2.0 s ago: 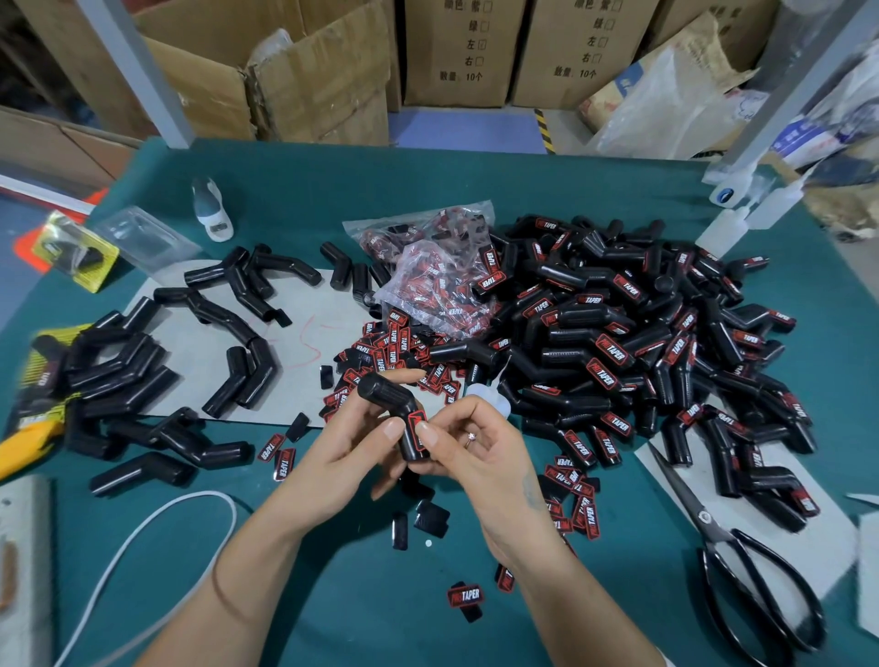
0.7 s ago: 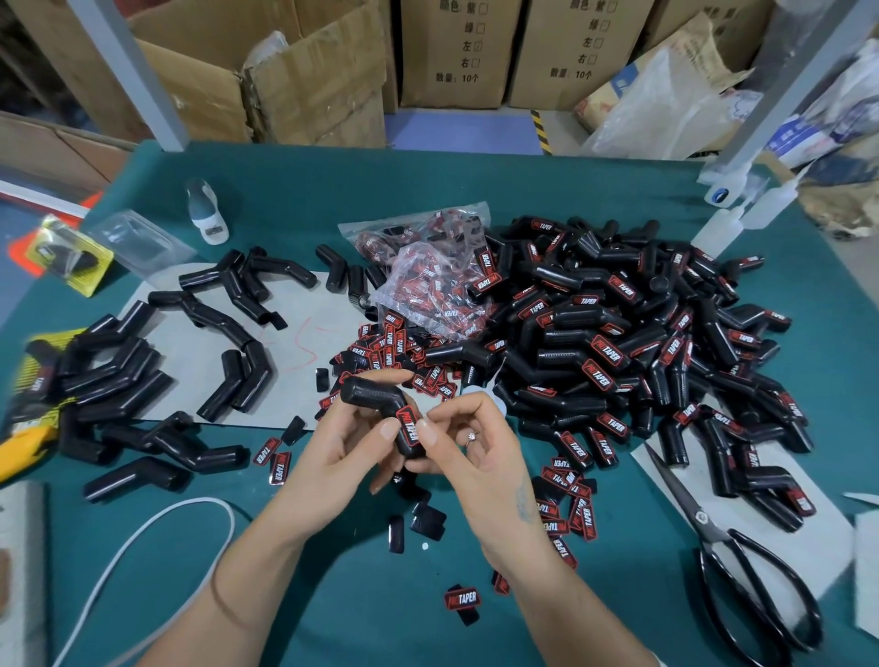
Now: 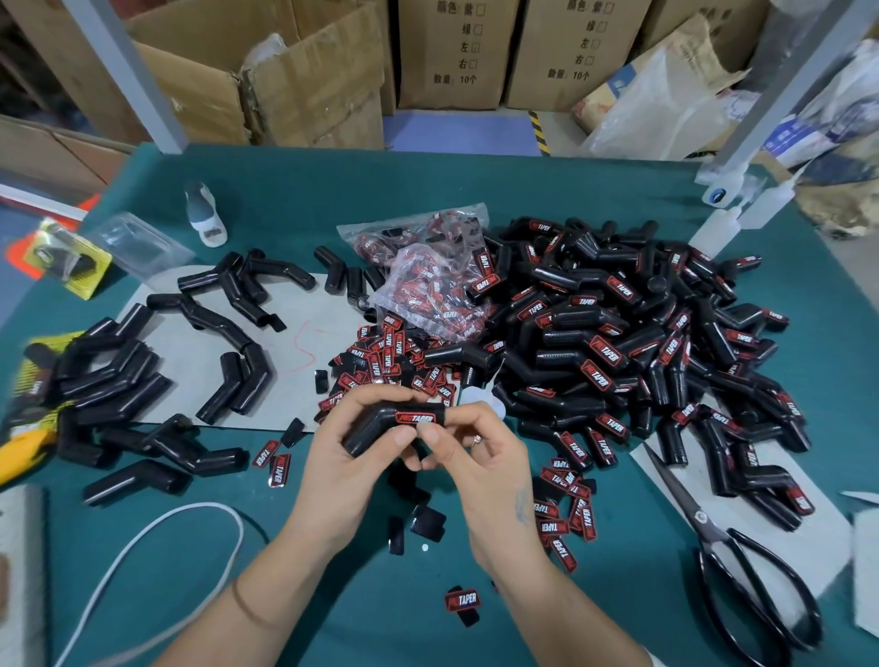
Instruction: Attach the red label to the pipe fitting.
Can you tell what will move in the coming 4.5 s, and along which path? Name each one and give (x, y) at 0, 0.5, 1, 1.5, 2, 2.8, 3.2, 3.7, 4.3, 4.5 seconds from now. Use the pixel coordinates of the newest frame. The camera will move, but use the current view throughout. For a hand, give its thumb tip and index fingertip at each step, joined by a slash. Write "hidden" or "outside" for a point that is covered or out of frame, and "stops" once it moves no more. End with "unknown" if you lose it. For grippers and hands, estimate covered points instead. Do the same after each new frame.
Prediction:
right hand: (421, 428)/(428, 428) (418, 419)/(418, 418) (414, 427)/(417, 421) (417, 424)/(421, 428) (419, 424)/(420, 426) (418, 427)/(411, 427) (413, 431)/(407, 429) (413, 430)/(408, 429) (420, 425)/(411, 417) (422, 422)/(413, 415)

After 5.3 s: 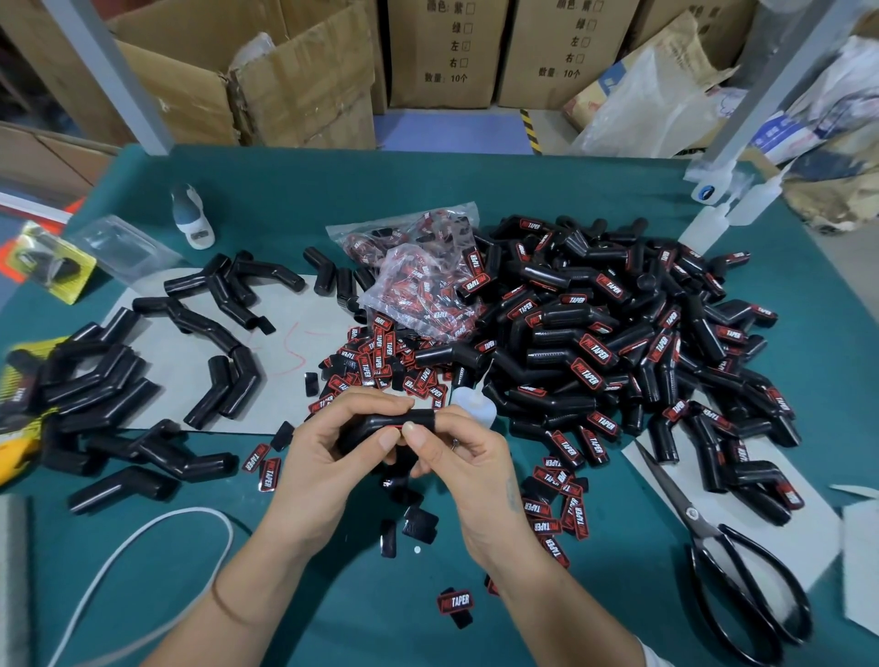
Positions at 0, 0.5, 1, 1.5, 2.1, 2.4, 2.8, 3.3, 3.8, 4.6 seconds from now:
left hand: (392, 430)/(399, 407) (390, 430)/(398, 409) (391, 428)/(398, 407) (392, 427)/(399, 409) (392, 428)/(399, 409) (396, 431)/(403, 411) (392, 429)/(400, 411) (394, 429)/(399, 411) (395, 431)/(391, 424) (393, 429)/(395, 424)

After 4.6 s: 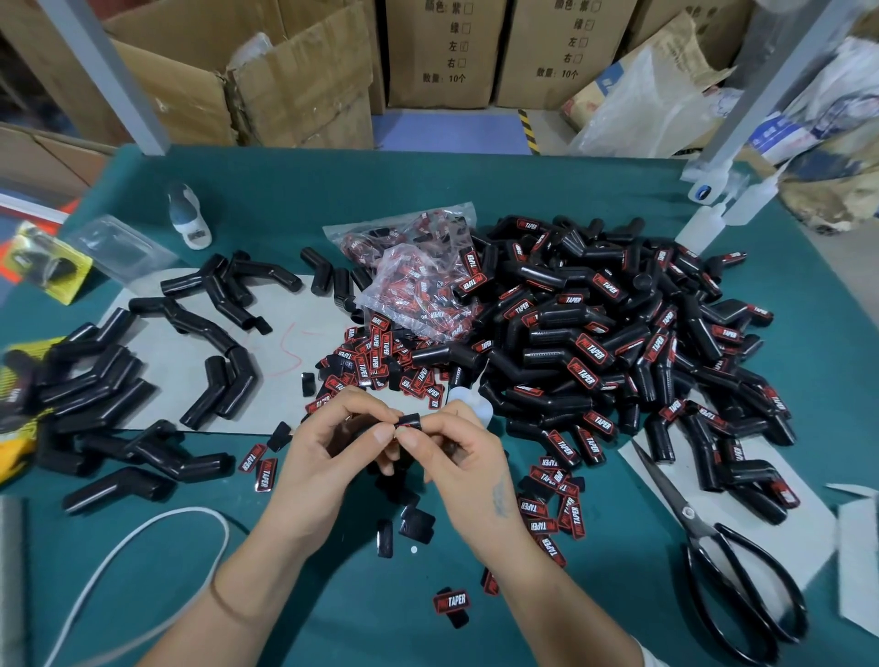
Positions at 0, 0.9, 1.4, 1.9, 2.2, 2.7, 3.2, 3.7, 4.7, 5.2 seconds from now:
black angled pipe fitting with red label: (372, 428) (369, 430) (369, 430) (370, 431) (369, 430) (368, 433) (370, 433) (371, 432) (377, 426) (403, 444)
left hand: (388, 429)/(391, 423) (395, 429)/(395, 425) (395, 431)/(396, 425) (397, 430)/(397, 424) (399, 431)/(399, 428) (395, 426)/(396, 419) (395, 430)/(398, 420) (393, 429)/(398, 424) (390, 421)/(387, 415) (412, 440)/(409, 430)
right hand: (402, 428)/(397, 439) (413, 420)/(400, 452) (414, 419)/(403, 455) (413, 422)/(399, 453) (414, 423)/(408, 462) (413, 428)/(393, 449) (415, 431)/(403, 465) (416, 430)/(404, 460) (422, 422)/(414, 461) (451, 452)/(429, 458)

